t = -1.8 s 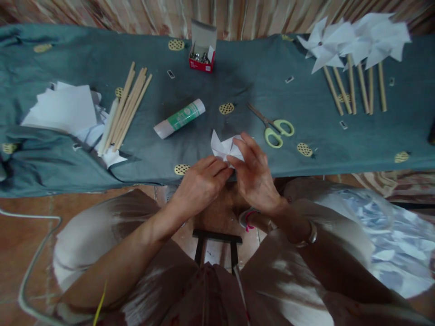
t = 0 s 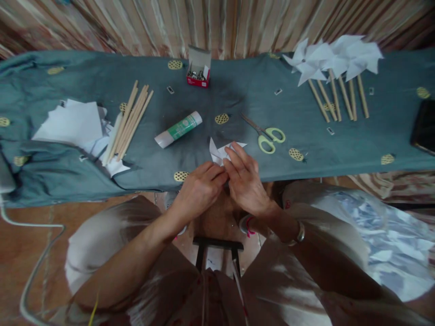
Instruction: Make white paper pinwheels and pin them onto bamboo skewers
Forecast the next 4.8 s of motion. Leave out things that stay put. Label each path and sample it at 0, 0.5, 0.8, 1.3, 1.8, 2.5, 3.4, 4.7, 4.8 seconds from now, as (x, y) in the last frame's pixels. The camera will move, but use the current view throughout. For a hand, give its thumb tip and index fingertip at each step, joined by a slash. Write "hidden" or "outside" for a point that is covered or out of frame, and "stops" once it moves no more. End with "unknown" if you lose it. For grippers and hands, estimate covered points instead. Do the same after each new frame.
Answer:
white paper pinwheel: (224, 153) (226, 156) (227, 156) (225, 153) (212, 145) (217, 148) (215, 149) (210, 145) (210, 144)
left hand: (223, 180)/(226, 179) (224, 180)/(228, 176) (224, 179)/(229, 175) (212, 157)/(193, 126) (220, 148)/(213, 147) (224, 157)/(215, 150) (220, 157)/(214, 150) (217, 153)/(212, 147) (216, 151)/(211, 147)
right hand: (231, 174)/(217, 159) (238, 163)/(242, 141) (237, 160)/(242, 135) (238, 152)/(247, 124) (223, 150)/(234, 118) (219, 150)/(226, 130) (214, 153)/(223, 137) (211, 150)/(221, 138) (211, 150)/(221, 138)

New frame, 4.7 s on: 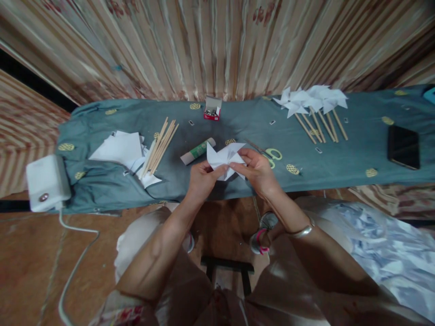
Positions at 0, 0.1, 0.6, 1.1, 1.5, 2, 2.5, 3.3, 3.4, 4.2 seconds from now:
white paper pinwheel: (226, 161) (226, 160) (222, 157) (215, 151) (206, 148) stops
metal thumbtack: hidden hidden hidden hidden hidden hidden hidden (219, 110) (221, 113) (237, 157)
left hand: (232, 166)/(226, 163) (232, 165)/(226, 162) (226, 160)/(221, 159) (218, 154)/(213, 153) (209, 152)/(206, 150) (207, 152)/(205, 150) (207, 151)/(205, 150) (206, 152)/(204, 151) (205, 151)/(203, 150) (208, 148)/(203, 148)
right hand: (228, 164)/(233, 156) (228, 164)/(233, 156) (233, 158)/(232, 152) (227, 118)/(224, 121) (211, 108)/(211, 112) (212, 112)/(211, 114) (212, 109)/(209, 113) (221, 110)/(218, 112) (223, 114)/(221, 116) (238, 153)/(236, 157)

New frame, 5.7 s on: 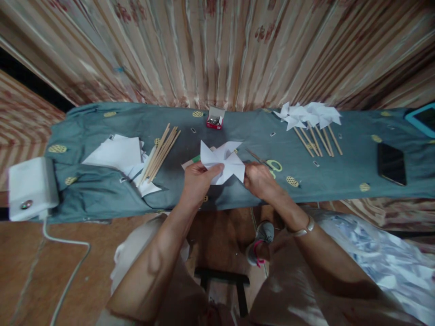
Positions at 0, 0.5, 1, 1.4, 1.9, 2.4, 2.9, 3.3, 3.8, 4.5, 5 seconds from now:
white paper pinwheel: (223, 162) (233, 166) (244, 171) (245, 171) (244, 171) (245, 171) (244, 173) (240, 172) stops
metal thumbtack: hidden (265, 157) (248, 176) (249, 177) (249, 176) (249, 176) (249, 178) (245, 175) (242, 178) stops
left hand: (227, 165)/(221, 163) (238, 170)/(230, 167) (252, 177)/(243, 174) (253, 178)/(244, 176) (253, 178)/(244, 177) (255, 179)/(245, 176) (254, 180)/(247, 175) (251, 180)/(244, 174) (250, 181)/(241, 177) (247, 179)/(239, 173) (247, 177)/(238, 171)
right hand: (243, 174)/(240, 177) (265, 162)/(265, 163) (252, 179)/(251, 180) (253, 180)/(252, 179) (252, 179)/(251, 179) (251, 179)/(252, 179) (250, 178)/(251, 179) (247, 177)/(248, 171) (246, 177)/(250, 150) stops

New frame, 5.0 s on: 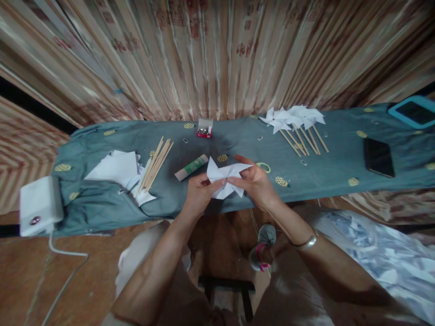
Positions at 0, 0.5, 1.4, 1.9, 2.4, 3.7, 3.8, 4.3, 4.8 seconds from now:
white paper pinwheel: (226, 178) (225, 178) (223, 175) (226, 175) (227, 175) (224, 190) (222, 199) (223, 204) (220, 198)
bamboo skewer: hidden hidden hidden hidden hidden (199, 185) (203, 193) (218, 208) (221, 210)
left hand: (230, 181)/(223, 176) (230, 181)/(223, 176) (212, 171)/(210, 169) (160, 168)/(162, 163) (160, 168)/(161, 164) (195, 204)/(194, 200) (201, 213)/(201, 209) (217, 219)/(217, 221) (217, 218)/(218, 220)
right hand: (228, 179)/(233, 158) (226, 179)/(233, 162) (225, 177)/(229, 164) (227, 175)/(231, 163) (229, 176)/(233, 162) (227, 194)/(228, 173) (226, 203)/(226, 180) (228, 206)/(226, 190) (232, 200)/(223, 183)

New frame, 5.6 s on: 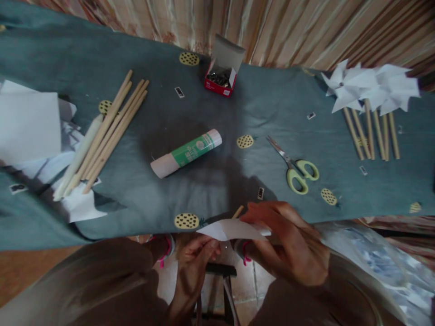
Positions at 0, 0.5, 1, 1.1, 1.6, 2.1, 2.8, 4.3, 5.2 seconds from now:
white paper pinwheel: (232, 230) (231, 229) (231, 229) (232, 229) (231, 230) (233, 215) (229, 201) (231, 206) (228, 202)
bamboo skewer: (230, 224) (231, 220) (234, 219) (235, 219) (235, 220) (221, 240) (225, 263) (234, 283) (230, 276)
left hand: (218, 241)/(213, 253) (220, 239)/(214, 254) (219, 241)/(214, 254) (219, 240)/(214, 254) (219, 243)/(214, 254) (219, 244)/(219, 244) (233, 265)/(225, 248) (243, 290)/(228, 263) (241, 283)/(230, 260)
right hand: (250, 230)/(250, 205) (250, 228)/(249, 202) (249, 231)/(247, 205) (249, 231)/(247, 205) (247, 232)/(244, 208) (243, 213)/(243, 188) (229, 202)/(228, 181) (227, 199)/(227, 188) (223, 203)/(229, 191)

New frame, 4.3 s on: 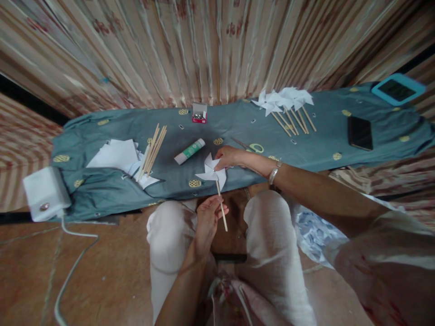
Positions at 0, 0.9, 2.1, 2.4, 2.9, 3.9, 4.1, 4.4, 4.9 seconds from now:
white paper pinwheel: (215, 171) (214, 170) (213, 170) (213, 171) (207, 169) (222, 104) (217, 113) stops
metal thumbtack: hidden hidden hidden hidden (207, 169) (222, 104) (217, 113) stops
bamboo skewer: (222, 203) (219, 201) (220, 201) (220, 202) (213, 206) (228, 143) (223, 148) (218, 149) (216, 148)
left hand: (223, 198)/(220, 200) (222, 197)/(220, 199) (220, 196)/(220, 200) (220, 197)/(220, 199) (214, 202)/(213, 202) (230, 138)/(227, 139) (227, 144)/(224, 145) (223, 147)/(219, 148) (220, 146)/(217, 147)
right hand: (214, 172)/(214, 167) (213, 174)/(216, 168) (212, 175)/(216, 167) (210, 175)/(215, 169) (215, 151)/(217, 158) (249, 103)/(237, 119) (244, 104)/(234, 118) (235, 107)/(233, 117) (224, 118)/(228, 120)

